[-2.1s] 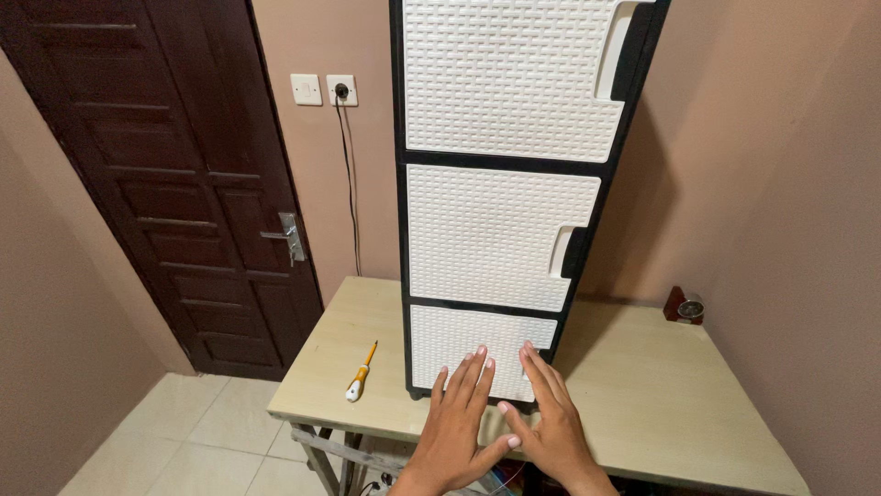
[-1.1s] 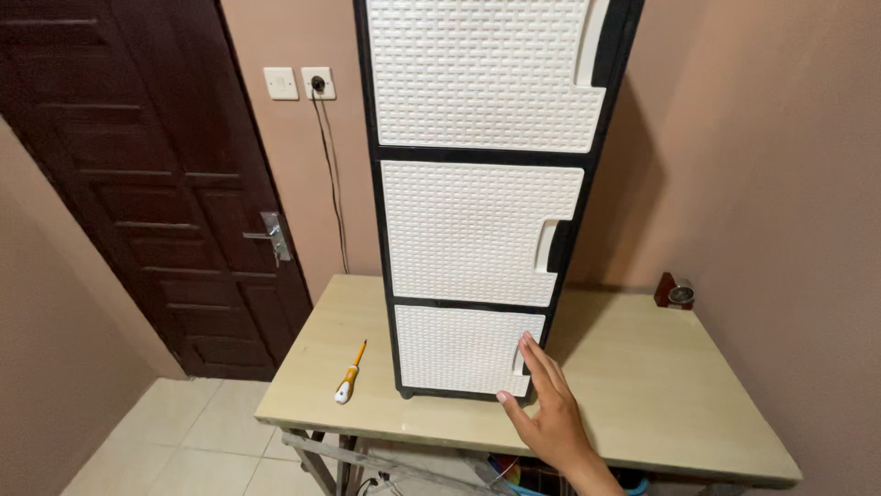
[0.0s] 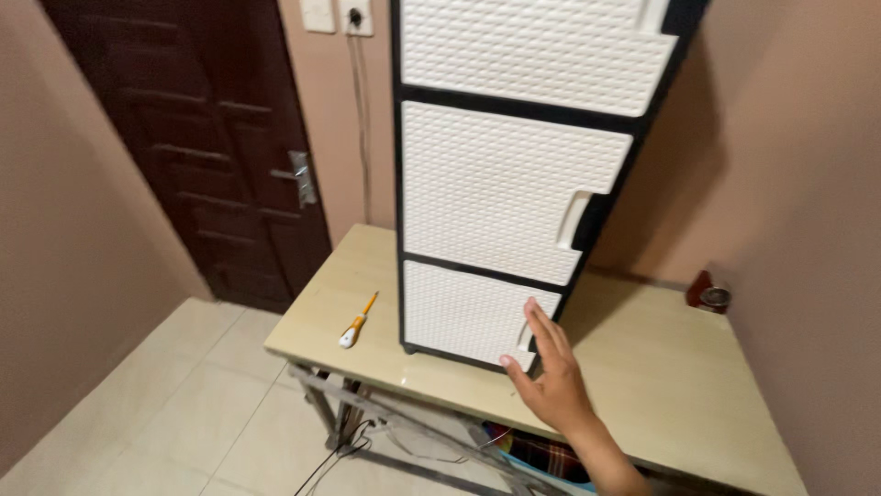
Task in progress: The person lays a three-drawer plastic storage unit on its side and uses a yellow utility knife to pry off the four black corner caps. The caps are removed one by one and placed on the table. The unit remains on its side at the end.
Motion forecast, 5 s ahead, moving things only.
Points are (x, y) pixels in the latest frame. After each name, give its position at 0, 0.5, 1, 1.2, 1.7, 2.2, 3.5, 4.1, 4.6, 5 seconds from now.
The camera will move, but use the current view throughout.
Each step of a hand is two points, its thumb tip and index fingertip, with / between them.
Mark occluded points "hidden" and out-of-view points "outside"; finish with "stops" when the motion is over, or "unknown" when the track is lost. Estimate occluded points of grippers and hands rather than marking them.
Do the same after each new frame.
yellow and white screwdriver: (358, 322) (358, 322) (345, 322) (347, 327) (356, 334) (499, 376) (645, 389) (641, 371) (625, 395) (625, 395)
left hand: (441, 438)/(403, 387) (359, 319)/(334, 285) (352, 339)/(337, 317) (350, 344)/(340, 330) (361, 357)/(355, 344) (495, 400)/(491, 378) (504, 410)/(485, 374) (454, 360)/(431, 329) (391, 277)/(387, 261) (385, 234)/(400, 222)
right hand: (504, 359)/(528, 304) (455, 327)/(482, 279) (415, 322)/(446, 286) (401, 322)/(428, 287) (411, 350)/(444, 314) (494, 380)/(502, 357) (636, 397)/(648, 389) (619, 369)/(640, 357) (585, 290)/(580, 276) (583, 279)/(568, 272)

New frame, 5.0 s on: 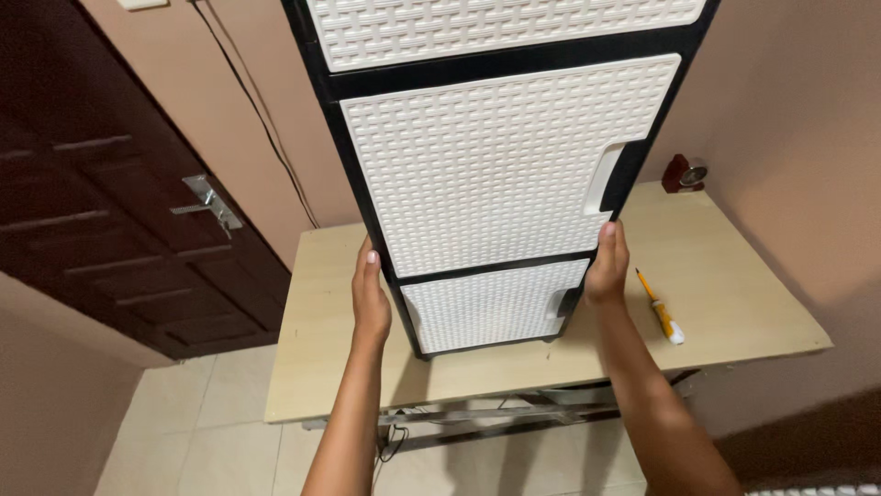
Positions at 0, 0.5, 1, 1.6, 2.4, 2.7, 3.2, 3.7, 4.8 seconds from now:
left hand: (371, 252)/(380, 228) (354, 227)/(363, 201) (354, 200)/(389, 188) (353, 213)/(384, 197) (327, 266)/(340, 230) (333, 311)/(344, 274) (258, 336)/(298, 296) (231, 342)/(276, 313) (245, 338)/(293, 334)
right hand: (614, 227)/(590, 222) (613, 234)/(591, 219) (626, 213)/(601, 215) (627, 199)/(610, 222) (567, 66)/(546, 36) (477, 73)/(471, 53) (306, 113)/(319, 112) (264, 156)/(285, 158) (292, 167)/(307, 169)

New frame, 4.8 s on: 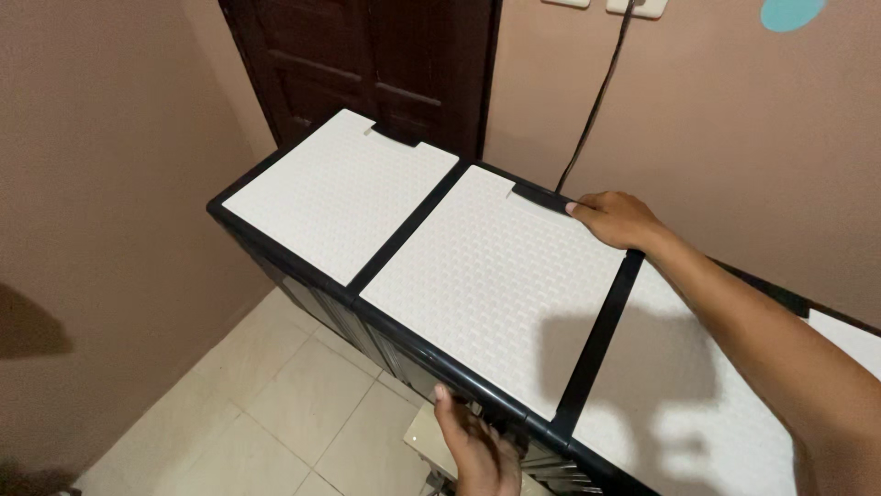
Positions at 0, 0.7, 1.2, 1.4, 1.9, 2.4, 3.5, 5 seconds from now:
left hand: (437, 386)/(467, 387) (447, 390)/(463, 390) (578, 443)/(483, 382) (634, 494)/(616, 432) outside outside outside outside
right hand: (570, 208)/(577, 210) (580, 207)/(585, 210) (588, 249)/(584, 210) (623, 304)/(613, 257) (802, 478)/(759, 404) outside outside outside

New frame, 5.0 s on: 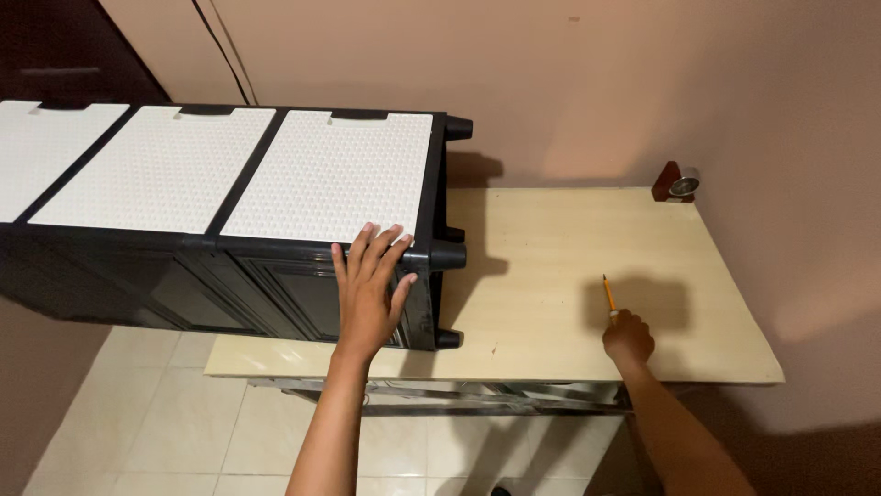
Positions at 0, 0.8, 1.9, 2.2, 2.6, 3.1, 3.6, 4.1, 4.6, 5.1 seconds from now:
yellow and white screwdriver: (614, 313) (532, 354) (390, 369) (359, 369) (351, 362) (350, 349) (351, 347) (368, 346) stops
left hand: (415, 276)/(409, 238) (420, 276)/(414, 237) (405, 437)/(388, 364) (368, 413)/(362, 364) (362, 382)/(353, 354) (362, 364)/(354, 339) (361, 362)/(354, 339) (376, 366)/(370, 341) stops
right hand: (612, 315)/(620, 312) (543, 370)/(528, 347) (409, 393)/(413, 361) (412, 366)/(416, 331) (449, 282)/(449, 221) (439, 289)/(455, 254) (437, 286)/(452, 260) (434, 284)/(450, 247) (435, 282)/(449, 244) (460, 277)/(459, 253)

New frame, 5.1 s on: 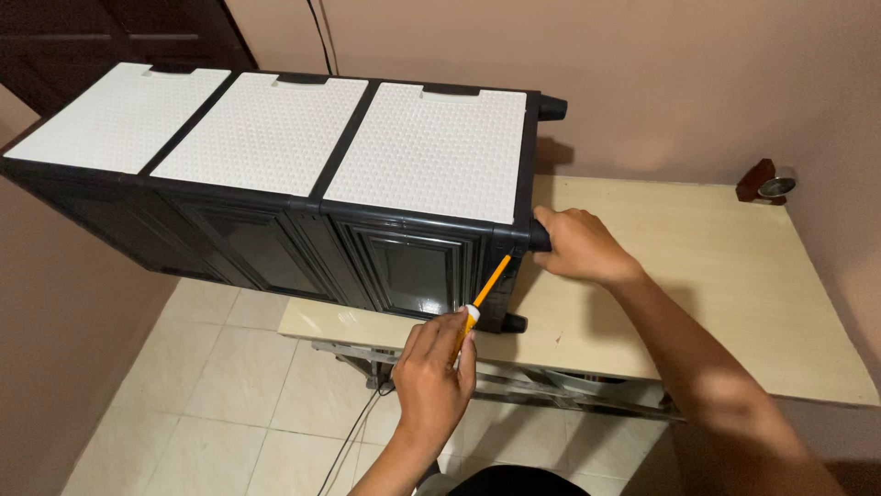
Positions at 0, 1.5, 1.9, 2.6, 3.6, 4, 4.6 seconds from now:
yellow and white screwdriver: (471, 314) (463, 315) (467, 317) (468, 318) (483, 251) (493, 251) (514, 206)
left hand: (466, 335)/(463, 312) (458, 336)/(455, 314) (462, 338)/(459, 316) (459, 344)/(457, 316) (475, 272)/(481, 250) (482, 273)/(489, 254) (521, 217)/(512, 176)
right hand: (542, 260)/(543, 236) (531, 250)/(532, 230) (530, 244)/(535, 235) (538, 247)/(535, 231) (532, 246)/(533, 236) (532, 244)/(533, 236) (530, 254)/(530, 229)

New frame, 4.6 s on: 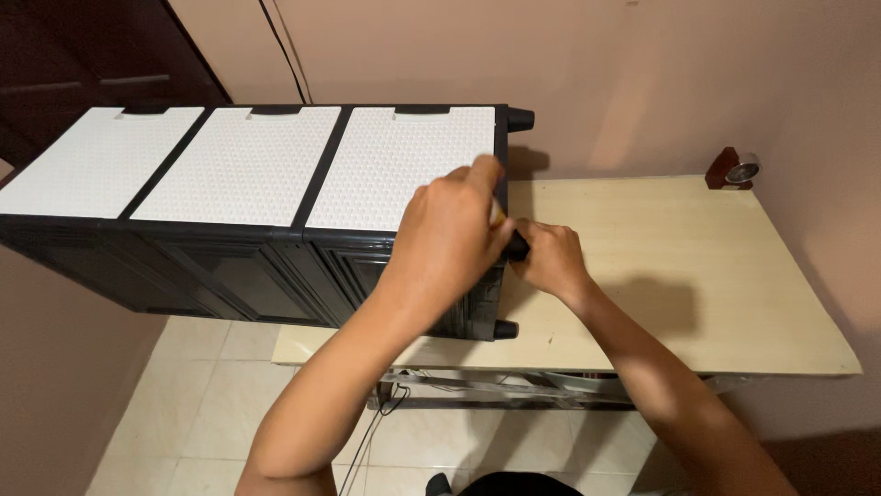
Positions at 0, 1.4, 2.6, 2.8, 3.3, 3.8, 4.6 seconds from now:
yellow and white screwdriver: (496, 214) (467, 175) (434, 338) (479, 376) (467, 339) (466, 333) (463, 330)
left hand: (503, 224)/(491, 185) (475, 148)/(456, 119) (423, 376)/(421, 366) (468, 414)/(478, 371) (460, 376)/(460, 331) (462, 369)/(460, 325) (457, 357)/(452, 330)

